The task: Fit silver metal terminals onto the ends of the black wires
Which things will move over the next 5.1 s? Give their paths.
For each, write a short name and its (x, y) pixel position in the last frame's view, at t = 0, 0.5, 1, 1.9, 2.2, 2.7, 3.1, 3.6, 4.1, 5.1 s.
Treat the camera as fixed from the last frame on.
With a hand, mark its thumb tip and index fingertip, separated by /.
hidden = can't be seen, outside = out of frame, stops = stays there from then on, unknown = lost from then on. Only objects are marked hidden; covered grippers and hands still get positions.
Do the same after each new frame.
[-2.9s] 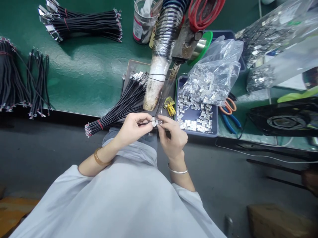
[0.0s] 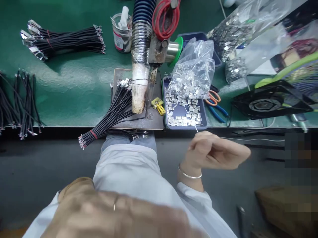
black wire: (122, 122) (122, 122) (122, 122) (133, 129) (134, 129) (135, 128) (135, 128) (134, 124) stops
silver metal terminal: hidden hidden hidden (169, 125) (152, 124) (151, 125) (147, 127) (150, 119) stops
right hand: (201, 143)/(204, 144) (183, 131)/(184, 131) (184, 109)/(186, 111) (167, 124)/(172, 129) (154, 127)/(153, 129) (155, 128)/(154, 129) (153, 131)/(153, 133) (151, 126)/(149, 129) (149, 124)/(148, 129) (148, 122)/(149, 125)

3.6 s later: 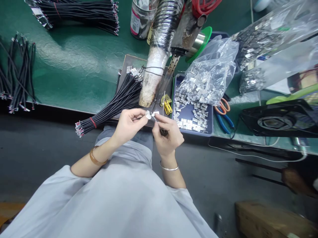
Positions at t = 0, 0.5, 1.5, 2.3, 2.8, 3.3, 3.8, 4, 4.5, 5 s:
black wire: (137, 117) (137, 115) (137, 117) (138, 125) (137, 120) (140, 118) (141, 121) (142, 125) (131, 121) hidden
silver metal terminal: (155, 114) (157, 112) (155, 114) (154, 124) (155, 120) (155, 114) (155, 117) (157, 121) hidden hidden
left hand: (156, 117)/(151, 120) (153, 115)/(151, 119) (150, 118)/(152, 119) (150, 127)/(150, 131) (148, 121)/(150, 125) (147, 114)/(150, 119) (147, 117)/(150, 122) (149, 122)/(150, 129) (141, 116)/(142, 118) (144, 117)/(145, 121)
right hand: (155, 122)/(153, 125) (153, 120)/(151, 124) (153, 117)/(154, 120) (156, 120)/(156, 125) (166, 124)/(167, 121) (154, 118)/(153, 121) (154, 122)/(154, 125) (164, 123)/(163, 125) (186, 111)/(189, 115) (193, 115)/(193, 120)

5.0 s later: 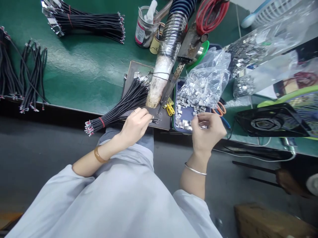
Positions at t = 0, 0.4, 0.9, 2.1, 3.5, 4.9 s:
black wire: (139, 118) (148, 126) (146, 125) (145, 122) (145, 118) (146, 120)
silver metal terminal: hidden (172, 123) (159, 122) (158, 123) (162, 115) (161, 118)
left hand: (149, 118)/(150, 122) (155, 125)/(159, 125) (160, 127)/(157, 128) (159, 124)/(155, 125) (157, 117)/(157, 120) (156, 121)/(158, 123)
right hand: (195, 116)/(195, 121) (173, 122)/(175, 127) (160, 124)/(158, 124) (162, 129)/(161, 128) (158, 122)/(158, 126) (183, 124)/(186, 121)

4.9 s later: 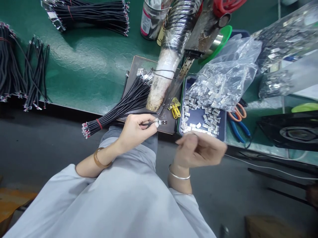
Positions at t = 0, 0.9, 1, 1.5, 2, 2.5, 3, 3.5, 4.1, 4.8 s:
black wire: (146, 123) (144, 121) (145, 123) (142, 128) (144, 127) (144, 123) (145, 121) (145, 121) (145, 123) (147, 125)
silver metal terminal: (163, 122) (162, 121) (161, 122) (159, 130) (164, 126) (162, 121) (162, 117) (163, 118) (162, 120) (164, 123)
left hand: (156, 125)/(159, 127) (156, 122)/(157, 127) (155, 124)/(157, 129) (155, 133)/(155, 136) (158, 129)/(157, 131) (156, 123)/(156, 126) (155, 119)/(156, 124) (155, 120)/(156, 125) (155, 122)/(155, 127) (156, 126)/(157, 131)
right hand: (187, 132)/(190, 130) (160, 126)/(160, 130) (163, 126)/(164, 130) (162, 125)/(158, 128) (191, 135)/(195, 131) (162, 125)/(161, 129) (161, 122)/(160, 126) (162, 123)/(162, 128) (162, 125)/(163, 130) (171, 128)/(171, 129)

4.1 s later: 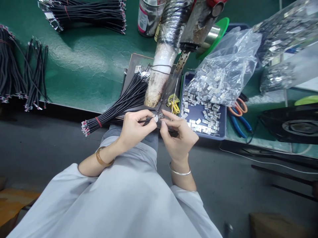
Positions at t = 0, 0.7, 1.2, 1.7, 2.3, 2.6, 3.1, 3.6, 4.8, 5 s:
black wire: (144, 120) (145, 122) (142, 134) hidden hidden hidden hidden hidden hidden hidden
silver metal terminal: (160, 116) (162, 119) (158, 139) hidden hidden hidden hidden hidden hidden hidden
black wire: hidden (135, 111) (135, 111) (137, 115) (145, 126) (144, 123) (144, 122) (143, 122) (143, 117) (143, 117)
silver metal terminal: hidden hidden hidden hidden (200, 119) (171, 122) (162, 125) (164, 121) (162, 112) (162, 112)
left hand: (154, 119)/(154, 123) (155, 123)/(156, 127) (150, 133)/(151, 138) (151, 115)/(151, 119) (157, 128)/(159, 131) (161, 126)/(156, 128) (162, 126)/(156, 125) (158, 126)/(155, 127) (157, 117)/(156, 120) (156, 117)/(155, 119)
right hand: (161, 121)/(161, 126) (170, 123)/(169, 125) (208, 116)/(211, 121) unknown

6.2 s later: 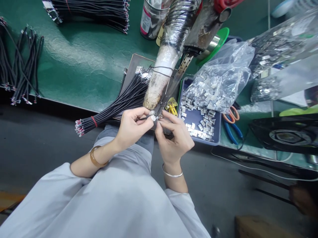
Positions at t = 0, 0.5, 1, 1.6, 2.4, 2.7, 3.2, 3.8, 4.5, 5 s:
black wire: (142, 118) (142, 119) (140, 119) (141, 123) (139, 132) (136, 125) (140, 120) (141, 118) (144, 135) hidden
silver metal terminal: (160, 116) (160, 117) (158, 117) (160, 126) (155, 131) (157, 125) (159, 118) (160, 116) (159, 138) hidden
left hand: (155, 120)/(154, 122) (154, 121)/(156, 123) (154, 119)/(152, 123) (156, 127)/(155, 130) (152, 134)/(152, 139) (151, 127)/(150, 133) (154, 121)/(151, 126) (154, 118)/(150, 124) (152, 137)/(153, 142) (143, 113)/(147, 111)
right hand: (158, 122)/(157, 125) (157, 121)/(157, 125) (158, 123)/(158, 125) (160, 129)/(158, 132) (159, 128)/(157, 132) (183, 133)/(189, 129) (158, 121)/(157, 126) (157, 123)/(158, 128) (190, 136)/(187, 137) (193, 108)/(197, 113)

